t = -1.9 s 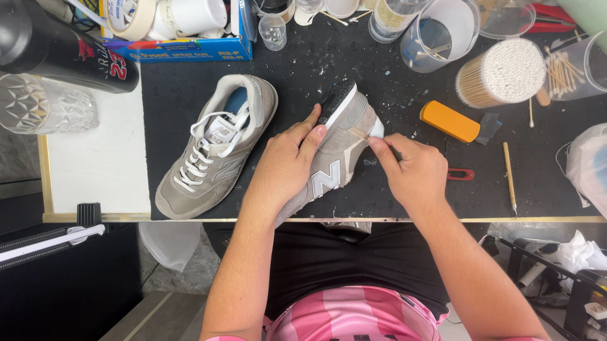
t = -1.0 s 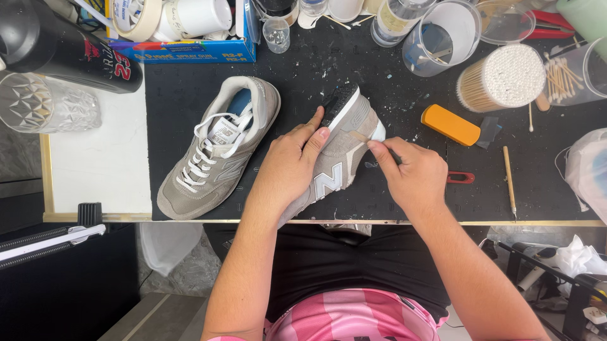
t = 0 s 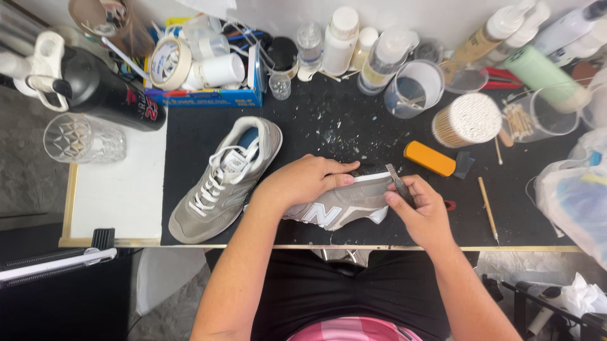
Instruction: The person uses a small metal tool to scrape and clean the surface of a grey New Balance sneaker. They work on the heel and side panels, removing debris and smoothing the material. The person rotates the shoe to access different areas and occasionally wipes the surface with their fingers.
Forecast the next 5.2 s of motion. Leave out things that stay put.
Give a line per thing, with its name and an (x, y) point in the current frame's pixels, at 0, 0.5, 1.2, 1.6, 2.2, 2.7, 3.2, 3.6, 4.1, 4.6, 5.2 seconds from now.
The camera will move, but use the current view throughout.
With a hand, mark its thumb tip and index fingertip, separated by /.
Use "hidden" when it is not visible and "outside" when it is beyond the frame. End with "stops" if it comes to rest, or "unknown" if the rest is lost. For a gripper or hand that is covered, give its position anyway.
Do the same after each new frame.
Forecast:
grey New Balance sneaker: (321, 206) (325, 188) (325, 180) (327, 179) (327, 180) (335, 176) stops
small metal scraper tool: (401, 188) (399, 176) (418, 176) (421, 175) (415, 173) (413, 174) (411, 178) (407, 174) (404, 179) stops
left hand: (350, 180)/(355, 166) (355, 192)/(357, 153) (366, 167)/(371, 140) (365, 183)/(370, 141) (370, 208)/(366, 135) (378, 203)/(368, 137) stops
right hand: (389, 196)/(391, 190) (382, 192)/(387, 177) (416, 177)/(408, 157) (423, 176)/(411, 158) (412, 183)/(404, 167) (403, 178)/(406, 167) (397, 179)/(404, 176) (397, 176)/(405, 176) (396, 178)/(403, 179) stops

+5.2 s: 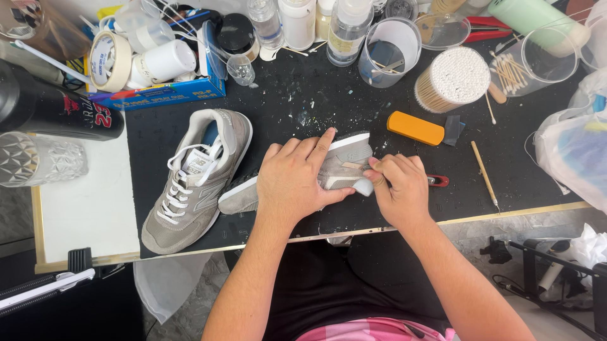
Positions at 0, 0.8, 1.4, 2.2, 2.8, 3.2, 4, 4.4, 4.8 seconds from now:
grey New Balance sneaker: (298, 177) (299, 177) (298, 176) (299, 175) (297, 174) (297, 175) (298, 183) (297, 196) (295, 193)
small metal scraper tool: (374, 170) (374, 173) (374, 171) (383, 171) (382, 171) (381, 166) (389, 172) (385, 181) (386, 183)
left hand: (353, 195)/(331, 129) (355, 195)/(329, 129) (355, 196)/(329, 129) (348, 188)/(327, 129) (348, 188)/(327, 129) (348, 189)/(326, 130) (348, 201)/(331, 137) (336, 189)/(325, 147) (350, 183)/(349, 171)
right hand: (365, 169)/(372, 169) (365, 173)/(375, 174) (366, 173)/(375, 174) (374, 171)/(380, 171) (374, 172)/(380, 171) (376, 170)/(382, 168) (387, 175)/(387, 170) (390, 162)/(380, 160) (388, 158)/(383, 162)

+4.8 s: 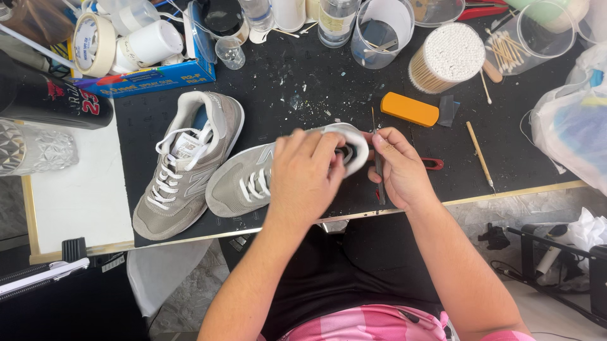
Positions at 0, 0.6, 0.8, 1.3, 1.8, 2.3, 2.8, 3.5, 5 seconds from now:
grey New Balance sneaker: (285, 170) (316, 146) (316, 141) (291, 127) (292, 131) (290, 134) (290, 135) (290, 136) (300, 142)
small metal scraper tool: (377, 161) (427, 149) (426, 154) (398, 158) (376, 157) (367, 163) (364, 166) (368, 162) (385, 156)
left hand: (340, 159)/(339, 147) (387, 182)/(369, 190) (377, 184)/(370, 183) (352, 171)/(335, 168) (343, 173)/(331, 180) (336, 175)/(327, 180) (337, 174)/(330, 174) (338, 174)/(331, 174) (336, 173)/(359, 113)
right hand: (380, 136)/(375, 140) (405, 158)/(421, 144) (400, 162)/(417, 149) (394, 152)/(379, 147) (369, 164)/(373, 155) (365, 167)/(367, 163) (363, 169)/(367, 168) (362, 168)/(368, 166) (384, 167)/(387, 158)

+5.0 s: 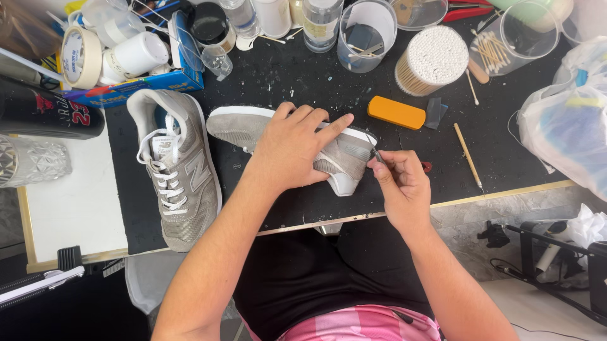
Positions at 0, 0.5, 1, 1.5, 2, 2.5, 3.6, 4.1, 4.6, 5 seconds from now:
grey New Balance sneaker: (292, 144) (283, 184) (286, 186) stops
small metal scraper tool: (378, 156) (368, 168) (367, 166) (365, 166) (368, 166) (358, 152) (359, 158) (355, 166) (357, 167) (355, 155)
left hand: (329, 174)/(349, 114) (330, 183)/(301, 123) (338, 187)/(302, 127) (336, 187)/(302, 129) (338, 187)/(303, 129) (339, 188)/(305, 129) (339, 187)/(304, 128) (346, 194)/(302, 129) stops
right hand: (378, 167)/(380, 158) (368, 178)/(370, 168) (364, 172)/(368, 164) (363, 171)/(366, 163) (373, 167)/(371, 160) (358, 149)/(365, 155) (359, 154)/(369, 160) (358, 160)/(367, 164) (355, 162)/(368, 166) (354, 150)/(366, 154)

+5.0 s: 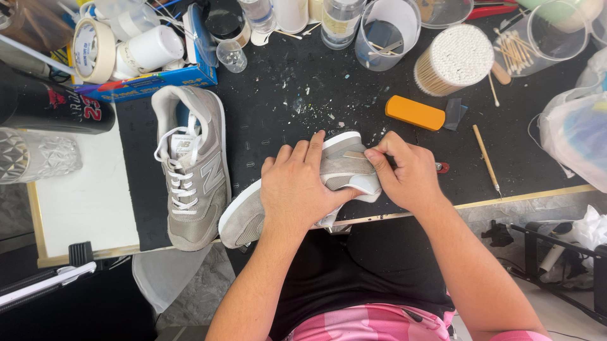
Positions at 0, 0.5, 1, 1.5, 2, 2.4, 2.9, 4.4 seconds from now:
grey New Balance sneaker: (298, 190) (295, 190) (300, 195) (304, 195) (308, 197) (308, 196) (304, 198) (308, 168)
small metal scraper tool: (369, 156) (367, 169) (391, 176) (385, 212) (381, 214) (372, 212) (388, 225) (416, 168)
left hand: (362, 196)/(318, 134) (362, 193)/(316, 131) (361, 198)/(319, 133) (359, 198)/(322, 133) (357, 202)/(323, 136) (356, 199)/(322, 136) (348, 200)/(322, 138) (376, 138)/(359, 126)
right hand: (368, 152)/(380, 156) (369, 162)/(380, 166) (379, 182)/(381, 160) (366, 217)/(368, 175) (366, 216)/(367, 183) (359, 215)/(356, 186) (367, 227)/(364, 196) (423, 176)/(424, 165)

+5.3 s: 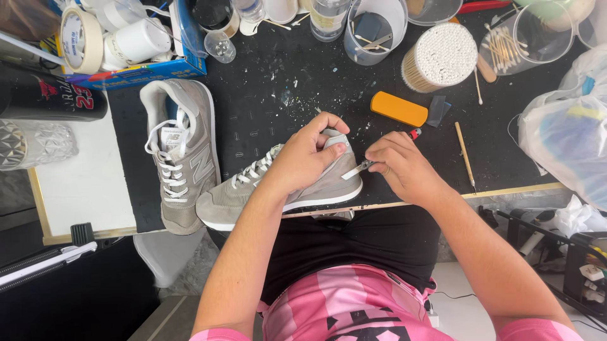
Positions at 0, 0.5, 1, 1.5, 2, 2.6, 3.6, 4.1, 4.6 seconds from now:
grey New Balance sneaker: (282, 185) (279, 186) (279, 186) (279, 185) (280, 185) (279, 182) (260, 168) (239, 170) (228, 163)
grey New Balance sneaker: (181, 155) (181, 155) (181, 155) (181, 155) (181, 155) (181, 155) (128, 180) (123, 190) (123, 190)
small metal scraper tool: (368, 164) (364, 169) (361, 164) (363, 161) (364, 158) (378, 166) (357, 168) (366, 172) (394, 188)
red thread snips: (400, 171) (400, 171) (400, 171) (400, 171) (400, 171) (367, 173) (352, 158) stops
left hand: (346, 148)/(344, 132) (352, 156)/(355, 137) (344, 144)/(352, 129) (340, 140)/(348, 129) (344, 143)/(347, 136) (356, 141)/(355, 123) (144, 188)/(89, 174) (309, 140)/(293, 131) (286, 101)/(268, 106)
right hand: (371, 170)/(371, 158) (362, 178)/(366, 168) (357, 166)/(366, 163) (363, 161)/(364, 160) (353, 162)/(359, 163) (370, 188)/(377, 141) (324, 173)/(330, 146) (368, 149)/(355, 144) (391, 170)/(382, 174)

